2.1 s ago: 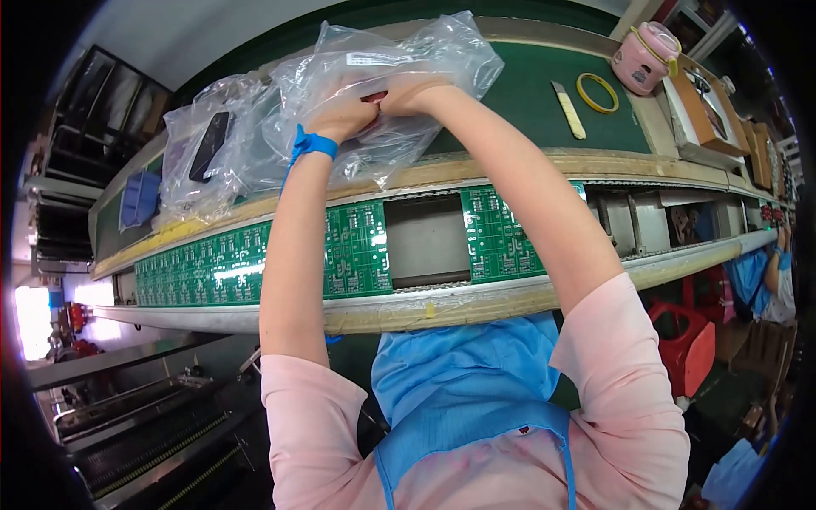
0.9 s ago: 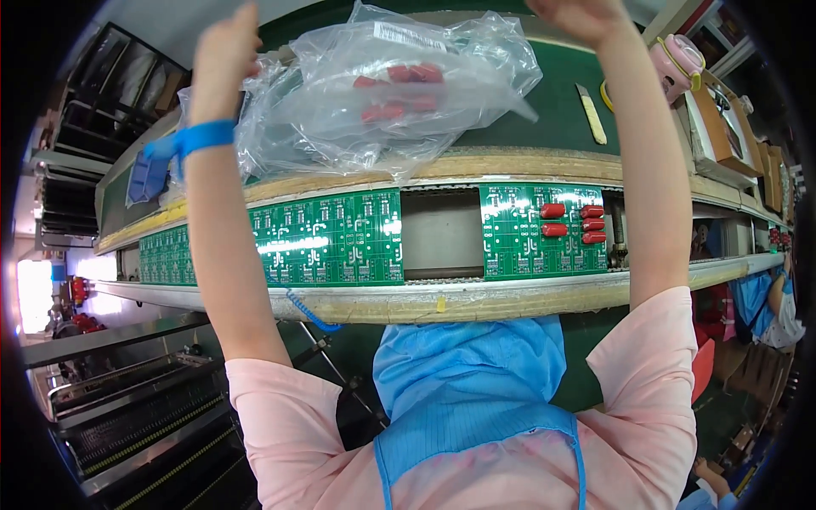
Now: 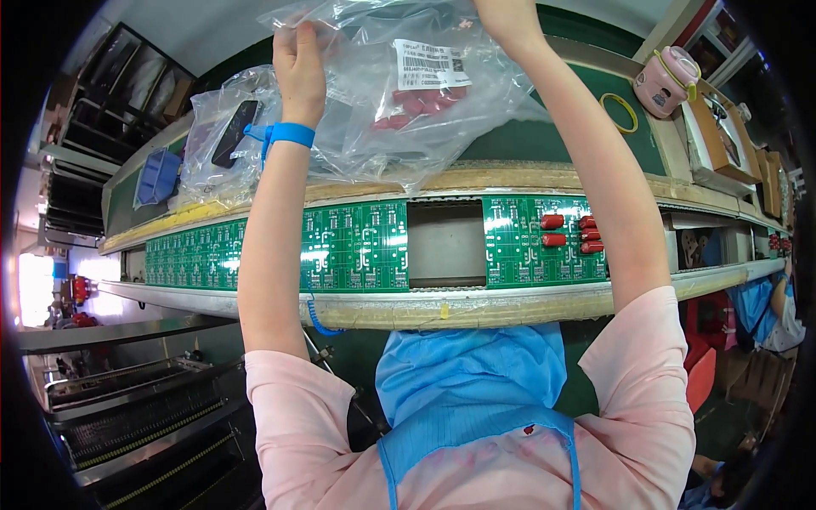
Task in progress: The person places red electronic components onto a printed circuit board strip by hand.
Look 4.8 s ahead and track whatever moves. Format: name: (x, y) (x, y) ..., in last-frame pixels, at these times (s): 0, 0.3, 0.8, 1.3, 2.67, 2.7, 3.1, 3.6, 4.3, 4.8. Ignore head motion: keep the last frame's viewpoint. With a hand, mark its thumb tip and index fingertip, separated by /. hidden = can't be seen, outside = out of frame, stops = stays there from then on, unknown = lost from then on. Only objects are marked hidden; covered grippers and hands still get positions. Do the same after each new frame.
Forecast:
clear plastic bag with label: (414, 76) (430, 68) (596, 56) (571, 92) (566, 115) (566, 115) (566, 115) (566, 115) (568, 120) (551, 128)
yellow tape roll: (618, 112) (618, 112) (618, 112) (618, 112) (618, 112) (618, 112) (618, 112) (618, 112) (617, 46) (534, 81)
pile of red capacitors: (418, 105) (423, 96) (442, 93) (435, 92) (407, 84) stops
red capacitor: hidden hidden hidden hidden hidden hidden (430, 66) (625, 84) (626, 61) (541, 82)
left hand: (293, 25)/(301, 18) (258, 11)/outside (454, 122)/(456, 73) (457, 101)/(450, 67) (391, 109)/(385, 102) (392, 113)/(385, 105) (392, 115)/(382, 99) (385, 107)/(378, 95) (528, 170)/(540, 156) (520, 169)/(527, 149)
right hand: outside outside (641, 24)/(640, 25) (613, 41)/(602, 37) (426, 107)/(432, 86) (424, 108)/(432, 87) (423, 73)/(438, 61) (631, 74)/(626, 82) (624, 63)/(619, 67) (540, 86)/(544, 83)

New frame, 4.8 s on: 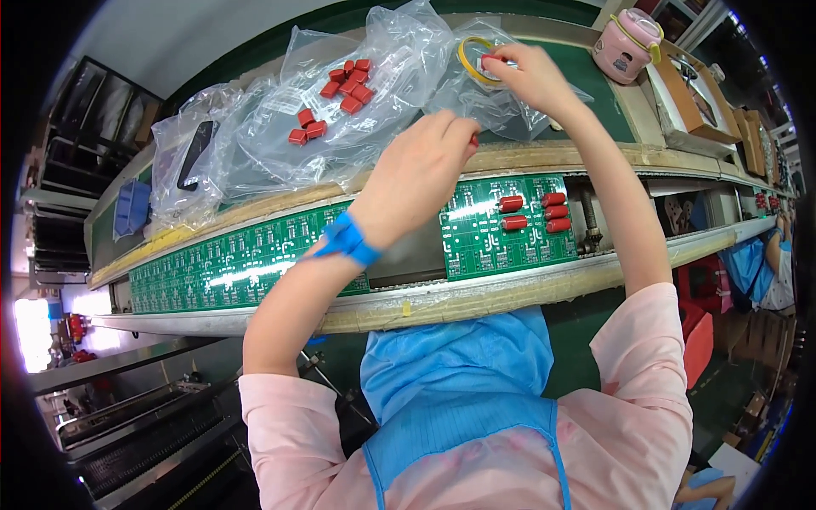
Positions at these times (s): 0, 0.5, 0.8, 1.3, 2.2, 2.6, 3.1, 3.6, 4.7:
yellow tape roll: (482, 60) (498, 68) stops
red capacitor: (491, 60) (527, 181) (481, 188) (497, 194) (519, 229) stops
red capacitor: (473, 142) (483, 287) (485, 284) (488, 284) (511, 289) (512, 290) (513, 291) hidden (503, 289)
left hand: (468, 152)/(474, 131) (475, 302)/(486, 267) (477, 296)/(485, 261) (479, 295)/(484, 264) (501, 300)/(504, 272) unknown
right hand: (490, 65)/(495, 61) (536, 189)/(514, 170) (495, 189)/(481, 177) (516, 198)/(504, 180) (537, 239)/(527, 222) (534, 237)/(522, 220) (530, 234)/(522, 221) (526, 235)/(521, 219) (528, 242)/(538, 233)

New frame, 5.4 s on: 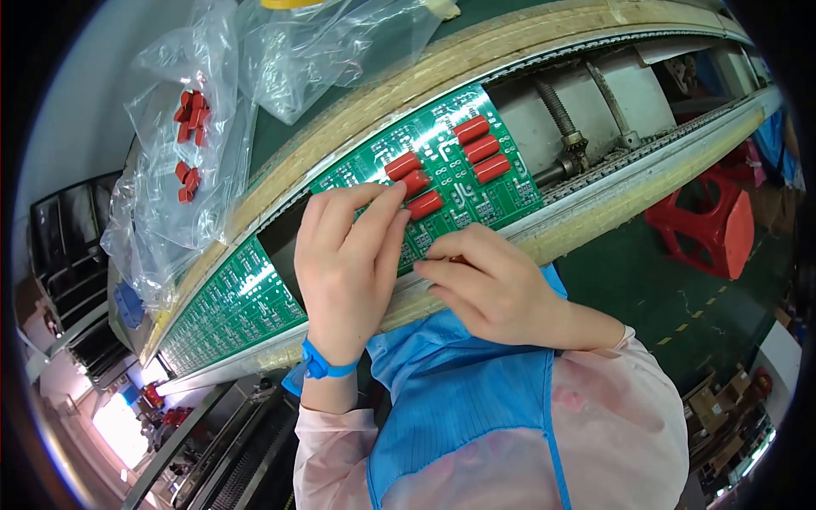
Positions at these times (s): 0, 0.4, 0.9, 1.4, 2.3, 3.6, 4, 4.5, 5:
green circuit board with capacitors: (427, 178) (427, 178) (427, 178) (420, 190) (434, 181) (439, 185) (450, 172) (449, 170) (442, 179)
red capacitor: hidden hidden hidden (484, 204) (365, 169) (354, 197) (335, 212) stops
left hand: (399, 220)/(401, 189) (395, 220)/(409, 186) (377, 234)/(388, 180) (380, 278)/(370, 241) (405, 271)/(378, 232) (366, 203)/(374, 169) (373, 217)/(380, 171) (385, 228)/(383, 174) (384, 229)/(382, 181)
right hand: (440, 288)/(425, 264) (447, 300)/(429, 272) (461, 291)/(433, 261) (486, 214)/(449, 169) (387, 164)/(369, 154) (383, 189)/(355, 183) (288, 169)/(246, 155) (214, 114)/(224, 102) (398, 206)/(368, 197)

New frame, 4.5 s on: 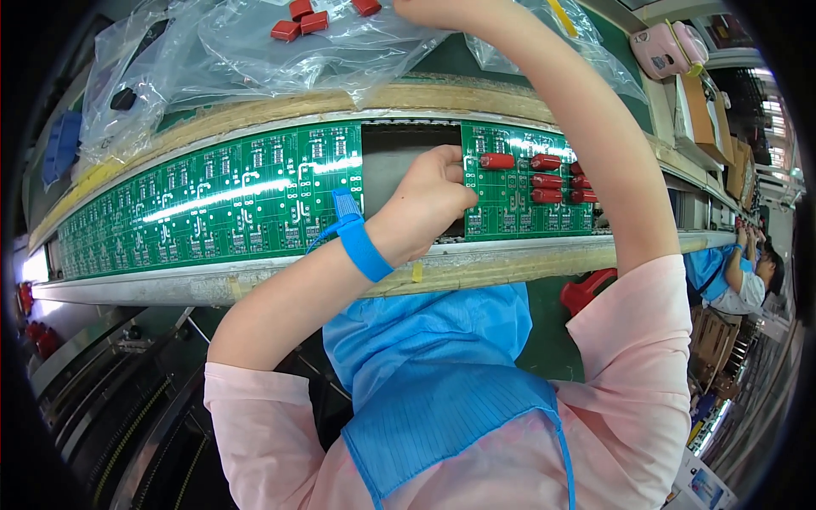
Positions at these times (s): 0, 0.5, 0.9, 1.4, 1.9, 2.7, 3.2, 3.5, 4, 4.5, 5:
red capacitor: hidden (524, 175) (512, 167) (492, 178) stops
red capacitor: hidden hidden hidden hidden hidden hidden (509, 195) (510, 189) (493, 193) stops
left hand: (477, 198)/(483, 156) (478, 198)/(486, 161) (479, 198)/(485, 161) (480, 198)/(489, 162) (481, 199)/(491, 160) (472, 217)/(474, 165) (476, 212)/(477, 165) (473, 213)/(467, 163) (475, 213)/(478, 167) (477, 213)/(469, 160) (478, 201)/(485, 170)
right hand: outside (527, 185)/(515, 165) (522, 175)/(515, 155) (514, 190)/(499, 170) (510, 193)/(500, 172) outside (525, 201)/(515, 181) (522, 197)/(513, 176) (520, 207)/(500, 182) (510, 198)/(500, 179) (500, 202)/(497, 181)

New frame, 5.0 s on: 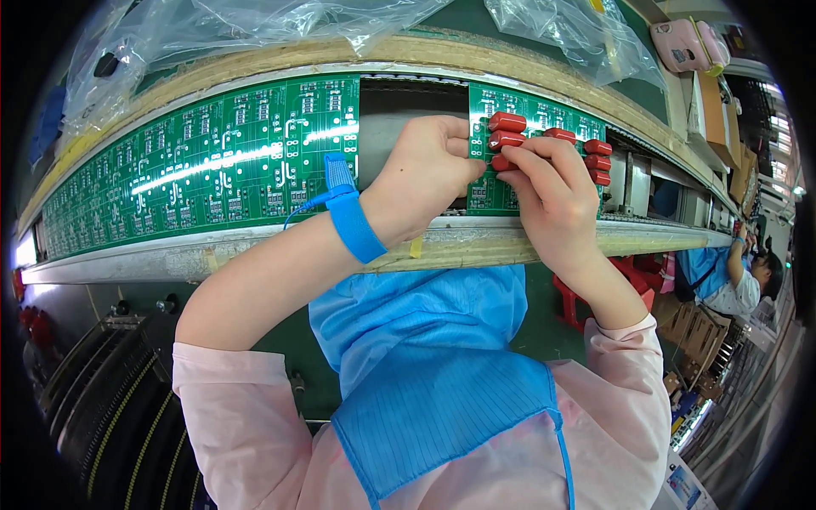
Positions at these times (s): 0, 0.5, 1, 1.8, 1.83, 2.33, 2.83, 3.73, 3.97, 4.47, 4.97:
green circuit board with capacitors: (535, 147) (531, 143) (532, 146) (539, 157) (542, 159) (647, 184) (706, 208) stops
green circuit board: (278, 153) (278, 153) (278, 153) (278, 153) (278, 153) (278, 153) (322, 132) (643, 185) stops
green circuit board: (140, 181) (140, 181) (140, 181) (140, 181) (140, 181) (140, 181) (190, 153) (469, 147) stops
green circuit board: (74, 212) (74, 212) (74, 212) (74, 212) (74, 212) (74, 212) (103, 189) (275, 151) stops
green circuit board: (50, 231) (50, 231) (50, 231) (50, 231) (50, 231) (50, 231) (60, 221) (124, 186) stops
red capacitor: hidden hidden hidden hidden hidden hidden hidden outside outside (637, 105) (608, 147)
left hand: (486, 172)/(495, 139) (488, 171)/(497, 142) (487, 172)/(499, 142) (480, 174)/(496, 145) (480, 174)/(496, 143) (239, 165)/(220, 117) (79, 203)/(68, 225) (290, 0)/outside outside outside (578, 237)/(596, 216)
right hand: (510, 174)/(510, 152) (509, 172)/(511, 152) (509, 175)/(511, 155) (514, 192)/(529, 160) (518, 196)/(536, 165) (634, 223)/(634, 206) (670, 200)/(688, 196) outside outside (632, 105)/(627, 77) (613, 150)/(603, 124)

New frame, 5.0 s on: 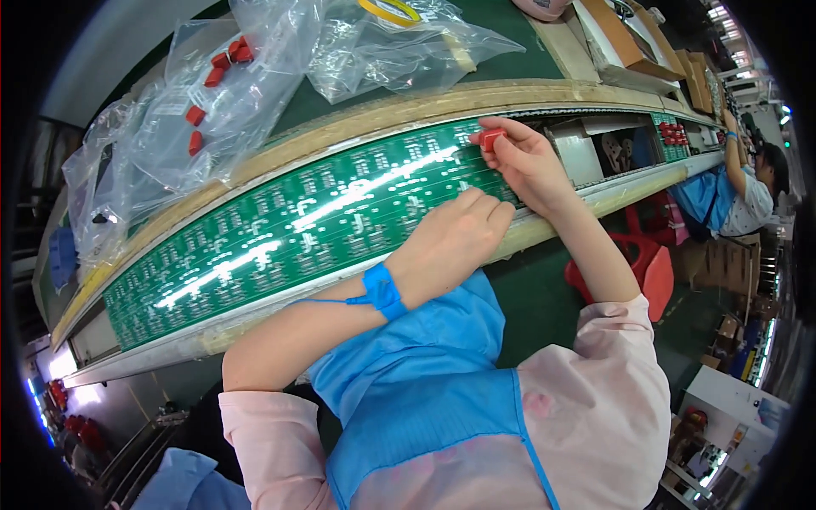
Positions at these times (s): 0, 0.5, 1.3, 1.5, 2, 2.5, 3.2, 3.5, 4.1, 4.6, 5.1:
green circuit board: (459, 166) (447, 170) (444, 176) (443, 177) (444, 182) (444, 182) (444, 182) (444, 182) (449, 171) (439, 181) (429, 181)
red capacitor: (491, 139) (489, 139) (469, 152) (467, 155) (466, 148) stops
red capacitor: hidden hidden hidden hidden (490, 207) (489, 160) (479, 165) (473, 163) (474, 166) (478, 162) hidden
red capacitor: (195, 115) (195, 115) (195, 115) (195, 115) (195, 115) (203, 102) (219, 80) hidden hidden hidden (415, 199)
left hand: (493, 239)/(504, 211) (487, 235)/(499, 209) (488, 237)/(498, 208) (489, 237)/(498, 208) (497, 229)/(478, 190) (205, 99)/(196, 88) (227, 72)/(222, 53) (234, 94)/(231, 82) (446, 229)/(443, 189) (448, 208)/(438, 150) (390, 136)/(408, 110)
right hand: (498, 139)/(481, 120) (498, 149)/(480, 125) (482, 158)/(466, 144) (482, 159)/(464, 146) (502, 209)/(480, 178) (499, 162)/(486, 145) (491, 168)/(478, 152) (485, 169)/(475, 152) (484, 171)/(474, 154) (485, 179)/(485, 141) (427, 218)/(413, 178)

